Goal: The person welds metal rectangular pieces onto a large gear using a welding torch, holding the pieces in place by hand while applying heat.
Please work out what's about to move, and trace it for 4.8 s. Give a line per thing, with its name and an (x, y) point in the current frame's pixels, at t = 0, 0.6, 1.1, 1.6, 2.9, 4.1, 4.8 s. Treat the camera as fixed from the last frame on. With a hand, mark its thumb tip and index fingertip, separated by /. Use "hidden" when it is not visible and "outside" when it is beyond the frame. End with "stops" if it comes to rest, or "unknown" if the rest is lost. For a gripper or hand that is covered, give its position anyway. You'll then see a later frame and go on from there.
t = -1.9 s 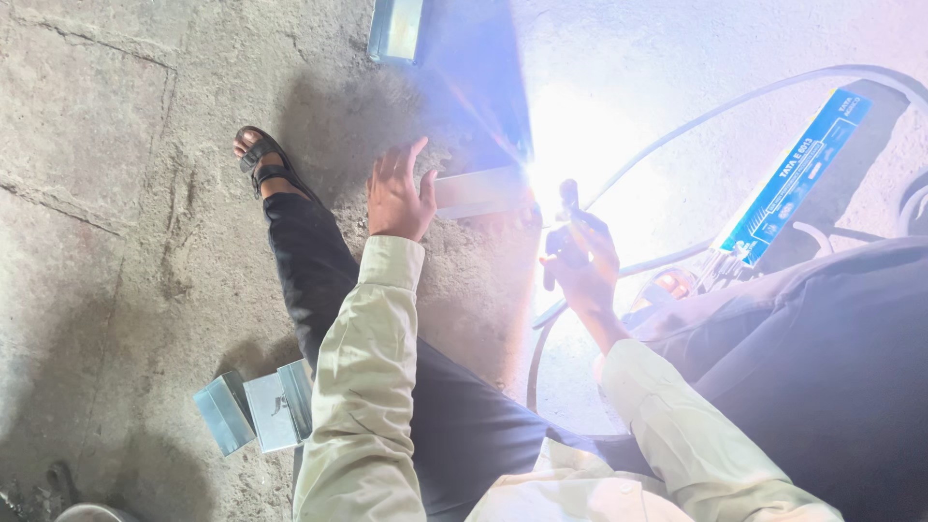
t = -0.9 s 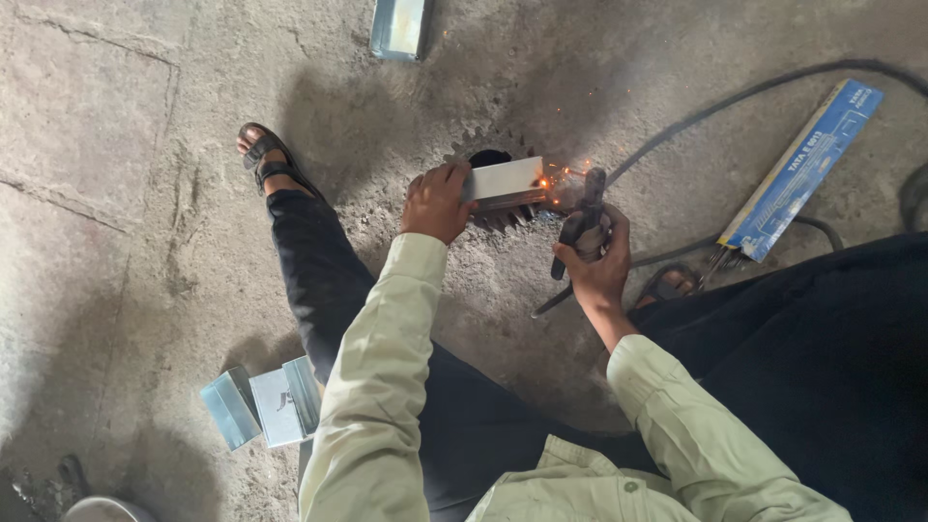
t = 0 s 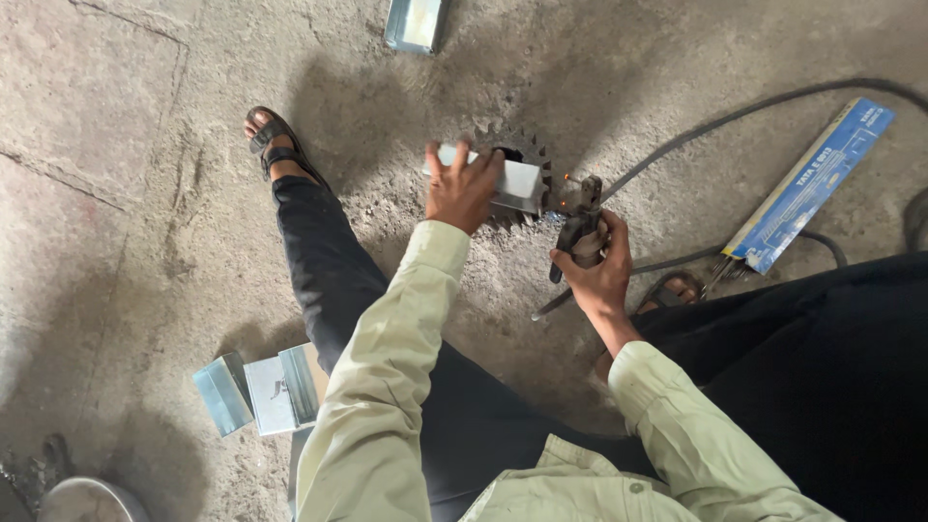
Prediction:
welding electrode holder: (581, 229) (572, 226) (576, 228) (575, 230) (588, 224) (577, 202) (580, 201)
rectangular sheet-metal box: (486, 178) (501, 188) (505, 189) (503, 185) (501, 202) (493, 171) (498, 169)
left hand: (481, 186)/(502, 153) (502, 192)/(497, 135) (478, 172)/(465, 121) (477, 174)/(465, 121) (469, 179)/(473, 163) (497, 212)/(488, 176) (502, 213)/(492, 175)
right hand: (555, 251)/(598, 214) (546, 252)/(588, 209) (552, 252)/(593, 209) (550, 253)/(581, 201) (565, 240)/(605, 208) (556, 223)/(595, 180) (559, 224)/(596, 183)

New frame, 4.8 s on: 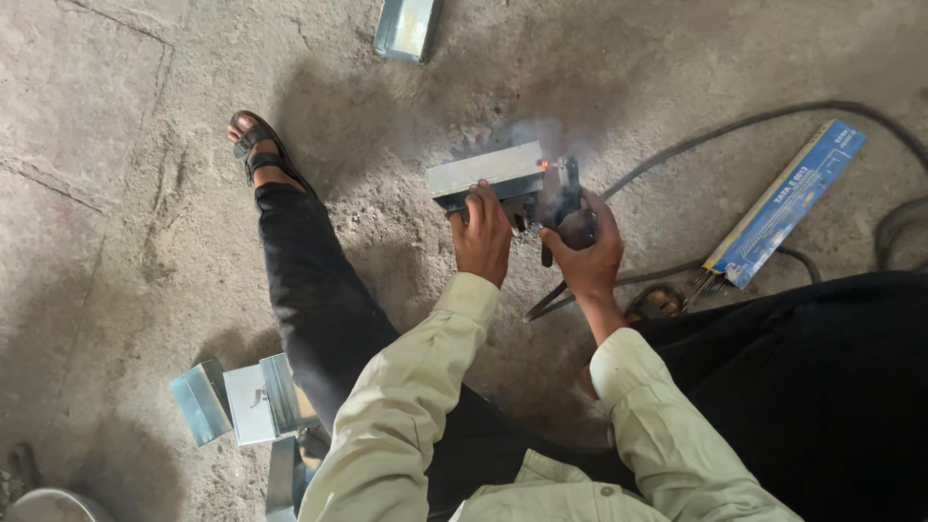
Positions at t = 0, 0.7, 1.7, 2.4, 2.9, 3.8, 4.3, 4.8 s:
welding electrode holder: (566, 209) hidden (586, 211) (569, 213) (563, 216) stops
rectangular sheet-metal box: (486, 175) hidden (465, 185) (492, 179) (491, 184) stops
left hand: (489, 219)/(480, 181) (493, 220)/(484, 190) (455, 186)/(461, 148) (489, 195)/(487, 156) (471, 188)/(464, 141) (459, 176)/(456, 135) (419, 173)/(408, 137) (420, 166)/(406, 133)
right hand: (545, 231)/(582, 191) (544, 228)/(575, 189) (565, 230)/(606, 194) (547, 237)/(588, 198) (543, 236)/(583, 197) (552, 243)/(573, 213) (544, 244)/(580, 203) (540, 243)/(568, 200)

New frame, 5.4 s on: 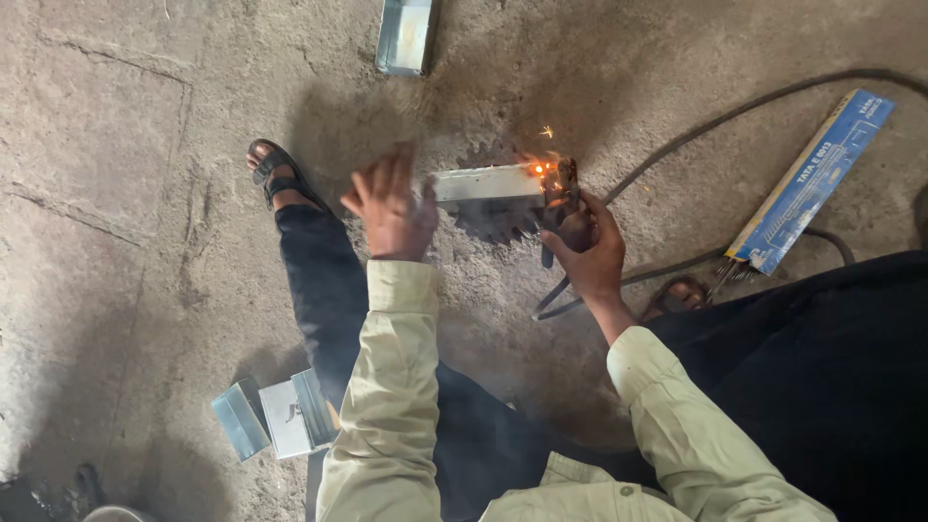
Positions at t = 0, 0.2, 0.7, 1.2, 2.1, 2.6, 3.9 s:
welding electrode holder: (566, 213) (576, 209) (599, 225) (596, 240) (588, 228) (591, 238) (587, 211)
rectangular sheet-metal box: (487, 186) (486, 187) outside outside (435, 10) stops
rectangular sheet-metal box: hidden hidden hidden hidden (346, 489) (121, 278) (495, 195)
left hand: (433, 179)/(413, 144) (486, 217)/(476, 157) (481, 35)/outside (325, 405)/(267, 405) (331, 477)/(315, 487) (201, 311)/(94, 310) (499, 210)/(492, 174)
right hand: (544, 234)/(582, 190) (552, 232)/(593, 192) (585, 236)/(616, 213) (617, 225)/(583, 224) (614, 205)/(590, 213) (614, 217)/(591, 219) (566, 238)/(609, 196)

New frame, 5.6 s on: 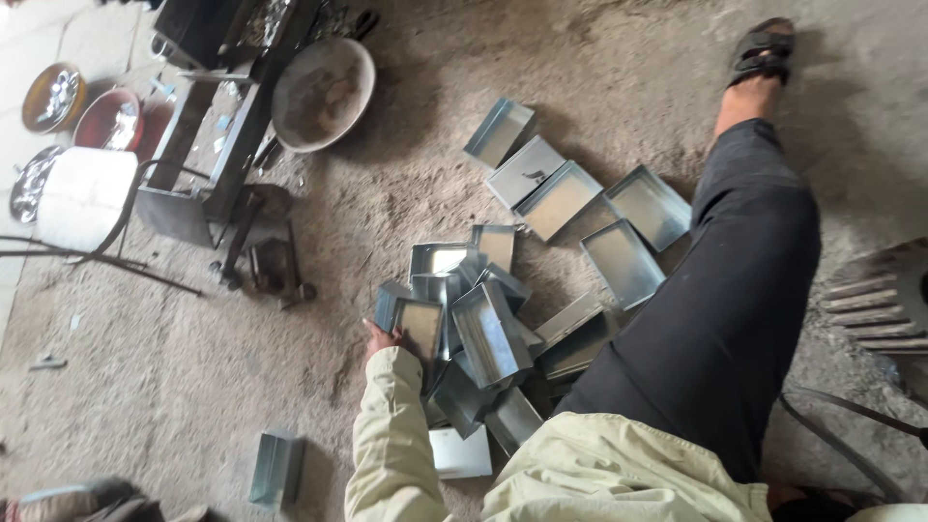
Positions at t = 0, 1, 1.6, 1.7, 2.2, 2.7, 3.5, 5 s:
rectangular sheet-metal box: (410, 322) outside outside outside outside outside outside outside
left hand: (394, 330)/(376, 330) outside (920, 336)/outside (924, 333)/outside outside outside outside (918, 284)/(904, 282)
right hand: outside outside (924, 417)/outside (918, 414)/outside (910, 412)/outside (916, 417)/outside (907, 415)/outside outside

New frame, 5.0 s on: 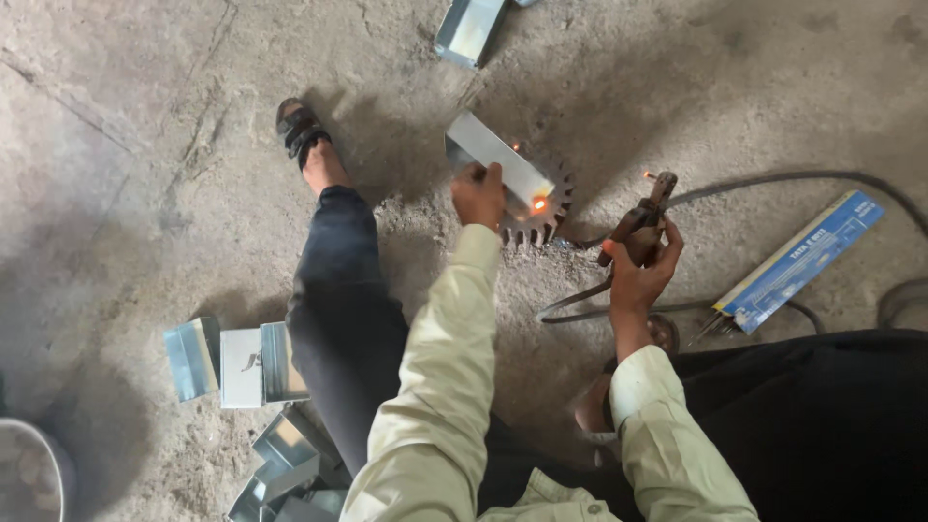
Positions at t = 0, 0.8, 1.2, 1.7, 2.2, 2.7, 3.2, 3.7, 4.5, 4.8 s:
welding electrode holder: (641, 223) (600, 228) (596, 231) (602, 237) (596, 231) (596, 233) (597, 234) (598, 234) (627, 231) (627, 236)
rectangular sheet-metal box: (500, 164) (526, 203) (525, 197) (528, 198) (528, 198) (528, 198) (528, 198) (528, 198) (525, 188) (520, 191)
left hand: (503, 171)/(500, 173) (511, 186)/(522, 181) (509, 178)/(521, 179) (519, 127)/(526, 127) (498, 105)/(502, 108) (494, 110)/(500, 112) (503, 109)/(504, 109) (496, 110)/(498, 111) (525, 213)/(528, 207) (521, 177)/(527, 152)
right hand: (609, 246)/(659, 223) (569, 255)/(618, 220) (565, 261)/(614, 224) (572, 257)/(604, 227) (566, 258)/(615, 221) (566, 259)/(612, 227) (574, 259)/(609, 230) (568, 262)/(616, 225) (593, 250)/(648, 226) (598, 253)/(650, 234)

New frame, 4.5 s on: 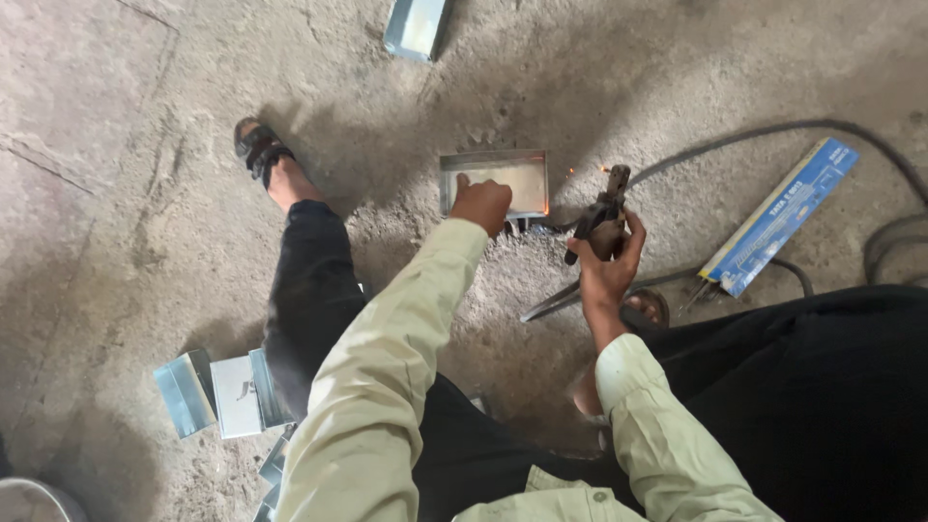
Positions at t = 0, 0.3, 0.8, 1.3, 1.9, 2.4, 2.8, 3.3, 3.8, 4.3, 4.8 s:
welding electrode holder: (603, 216) (604, 221) (591, 218) (567, 223) (567, 224) (572, 222) (564, 225) (565, 225) (570, 236) (568, 223) (565, 224)
left hand: (499, 210)/(501, 202) (488, 174)/(491, 147) (483, 186)/(487, 178) (504, 234)/(500, 198) (505, 232)/(503, 214) (503, 235)/(501, 219) (502, 232)/(499, 217) (502, 232)/(500, 214) (510, 244)/(505, 212) (502, 233)/(501, 214) (503, 230)/(501, 216)
right hand: (571, 240)/(623, 208) (577, 243)/(627, 216) (562, 245)/(610, 210) (543, 254)/(583, 209) (544, 256)/(582, 211) (544, 256)/(582, 211) (540, 258)/(579, 213) (541, 257)/(579, 213) (548, 254)/(573, 223) (541, 254)/(582, 210) (541, 256)/(579, 212)

